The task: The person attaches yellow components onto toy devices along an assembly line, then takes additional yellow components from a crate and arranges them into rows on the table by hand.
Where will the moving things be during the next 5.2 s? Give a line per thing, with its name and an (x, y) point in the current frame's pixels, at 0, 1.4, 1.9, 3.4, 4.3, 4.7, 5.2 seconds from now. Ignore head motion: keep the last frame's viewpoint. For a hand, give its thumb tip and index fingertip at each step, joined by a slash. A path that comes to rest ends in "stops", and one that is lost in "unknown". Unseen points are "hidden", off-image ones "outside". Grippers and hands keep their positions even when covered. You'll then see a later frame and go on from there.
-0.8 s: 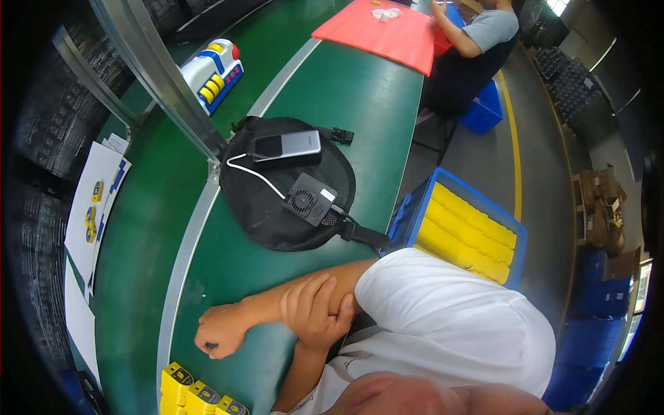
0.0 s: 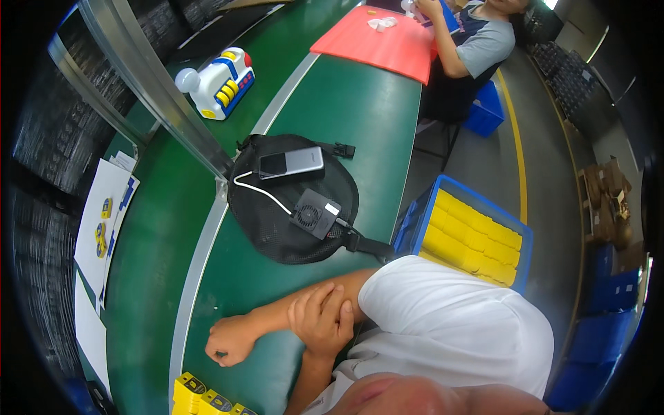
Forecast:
left hand: (349, 303)/(341, 290) (351, 304)/(337, 292) (362, 297)/(348, 284) (358, 281)/(346, 276) (240, 413)/outside (255, 401)/outside (253, 401)/outside
right hand: (226, 364)/(227, 362) (222, 365)/(223, 364) (230, 362)/(228, 358) (221, 339)/(223, 338) (231, 393)/(220, 395) (259, 388)/(237, 392) (261, 395)/(236, 395)

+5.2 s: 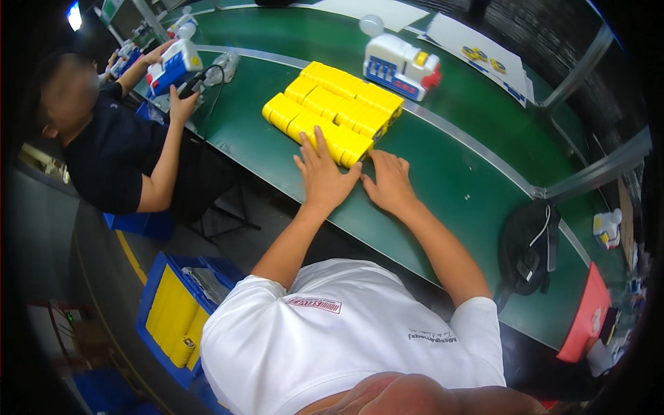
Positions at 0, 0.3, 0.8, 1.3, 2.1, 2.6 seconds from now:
yellow plastic component: (363, 151) (363, 151) (363, 151) (368, 158) (359, 170) (372, 181)
yellow plastic component: (380, 131) (380, 131) (380, 131) (376, 130) (374, 171) (382, 177)
left hand: (358, 168)/(315, 130) (365, 167)/(328, 129) (358, 176)/(355, 156) (356, 176)/(359, 163) (370, 186)/(359, 163) (384, 195)/(370, 170)
right hand: (366, 179)/(372, 154) (370, 178)/(377, 153) (382, 171)/(382, 152) (391, 150)/(383, 132) (395, 169)/(383, 162) (418, 131)/(408, 121)

